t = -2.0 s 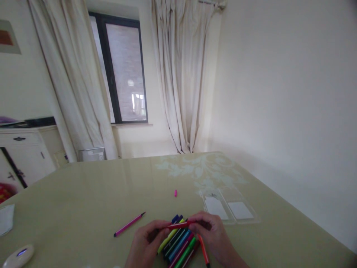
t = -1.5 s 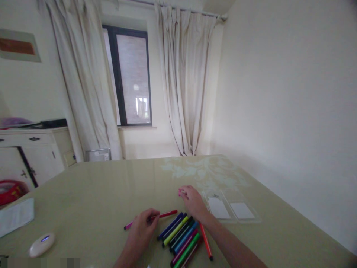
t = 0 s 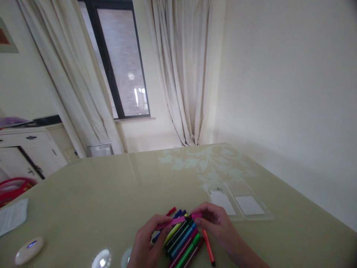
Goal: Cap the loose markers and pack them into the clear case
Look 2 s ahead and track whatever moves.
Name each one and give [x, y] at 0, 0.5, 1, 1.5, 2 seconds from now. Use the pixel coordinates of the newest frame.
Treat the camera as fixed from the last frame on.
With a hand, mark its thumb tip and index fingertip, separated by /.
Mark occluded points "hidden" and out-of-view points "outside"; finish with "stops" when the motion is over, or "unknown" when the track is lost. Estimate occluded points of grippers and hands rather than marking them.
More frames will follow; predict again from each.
pink marker: [171, 223] [176, 227] [177, 229] [180, 229] [153, 211]
pink marker cap: [196, 216] [194, 222] [194, 223] [194, 225] [165, 206]
left hand: [172, 225]/[172, 223] [175, 230]/[176, 227] [176, 234]/[178, 232] [178, 233]/[179, 231] [151, 211]/[153, 213]
right hand: [194, 220]/[193, 216] [191, 225]/[189, 221] [191, 225]/[189, 223] [191, 226]/[188, 227] [225, 190]/[224, 185]

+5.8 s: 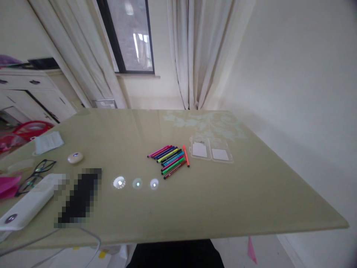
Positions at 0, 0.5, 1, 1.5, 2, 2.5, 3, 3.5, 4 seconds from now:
clear plastic case: [210, 150] [210, 150] [210, 150] [208, 152] [200, 156] [198, 157] [199, 158] [200, 155] [200, 155]
orange marker: [186, 156] [186, 156] [186, 156] [186, 156] [186, 156] [178, 146] [183, 141] [194, 149] [185, 147]

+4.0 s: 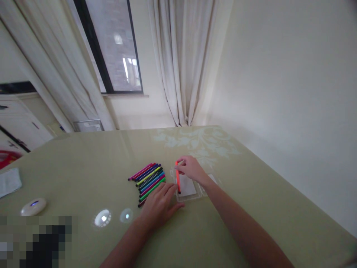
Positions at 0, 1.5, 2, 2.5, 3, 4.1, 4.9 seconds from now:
brown marker: [146, 201] hidden [163, 186] [169, 196] [186, 188] [177, 173] [177, 177]
left hand: [182, 202]/[179, 187] [169, 187]/[172, 180] [162, 188]/[162, 187] [170, 182]/[171, 184] [180, 192]/[180, 191] [173, 190]/[177, 185] [175, 191]/[179, 185]
right hand: [175, 167]/[175, 165] [181, 170]/[178, 167] [195, 177]/[191, 176] [188, 181]/[184, 178] [184, 181]/[181, 174] [174, 167]/[173, 159] [175, 171]/[174, 171]

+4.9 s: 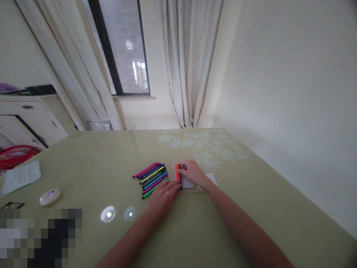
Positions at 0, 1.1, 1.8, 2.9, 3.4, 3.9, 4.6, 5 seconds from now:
bright green marker: [152, 191] [152, 191] [163, 181] [186, 176] stops
left hand: [177, 191]/[182, 186] [167, 187]/[176, 181] [162, 183]/[160, 186] [180, 196]/[185, 188] [177, 195]/[185, 187] [175, 196]/[185, 188] [176, 192]/[180, 190] [156, 183]/[155, 184]
right hand: [178, 171]/[178, 172] [184, 176]/[182, 167] [186, 179]/[185, 173] [178, 165]/[179, 163] [181, 171]/[180, 168] [182, 177]/[179, 173] [190, 179]/[186, 172] [191, 180]/[187, 173]

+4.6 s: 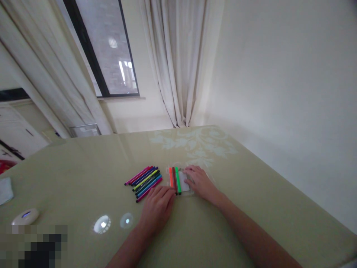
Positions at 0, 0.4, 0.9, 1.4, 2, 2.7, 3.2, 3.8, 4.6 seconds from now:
magenta marker: [149, 191] [154, 186] [170, 182] [183, 178] [182, 179] stops
light blue marker: [149, 187] [149, 187] [149, 187] [149, 187] [149, 187] [149, 187] [154, 181] [174, 180] [191, 175]
left hand: [172, 194]/[175, 192] [150, 188]/[149, 188] [168, 186]/[167, 187] [183, 192]/[185, 184] [183, 194]/[187, 189] [186, 198]/[188, 191] [151, 180]/[151, 182] [172, 184]/[172, 182] [184, 194]/[189, 186]
right hand: [185, 179]/[181, 172] [186, 180]/[181, 173] [181, 174]/[177, 171] [178, 161]/[180, 162] [179, 170]/[177, 169] [180, 173]/[178, 169] [191, 175]/[188, 171] [183, 178]/[180, 173] [190, 161]/[190, 160]

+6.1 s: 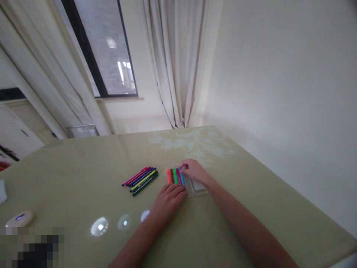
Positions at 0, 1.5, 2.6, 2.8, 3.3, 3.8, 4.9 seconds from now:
clear plastic case: [189, 181] [189, 181] [189, 181] [189, 181] [189, 181] [189, 181] [176, 190]
orange marker: [169, 179] [169, 179] [169, 179] [169, 179] [169, 179] [169, 179] [153, 183]
brown marker: [173, 179] [173, 179] [173, 179] [173, 179] [173, 179] [173, 179] [156, 182]
bright green marker: [176, 179] [176, 179] [176, 179] [176, 179] [176, 179] [176, 179] [160, 180]
magenta marker: [180, 179] [180, 179] [180, 179] [180, 179] [180, 179] [180, 179] [164, 181]
light blue marker: [184, 180] [183, 180] [183, 180] [183, 180] [183, 180] [183, 180] [169, 181]
dark green marker: [145, 185] [155, 182] [186, 180] [187, 179] [187, 181] [187, 181] [173, 190]
left hand: [181, 197]/[188, 193] [157, 182]/[157, 182] [186, 198]/[190, 193] [186, 199]/[192, 191] [184, 199]/[192, 191] [184, 199]/[192, 193] [173, 191]/[170, 196]
right hand: [181, 172]/[179, 169] [191, 176]/[186, 173] [181, 170]/[179, 167] [183, 167]/[181, 165] [185, 169]/[182, 168] [186, 174]/[183, 171] [183, 176]/[179, 169]

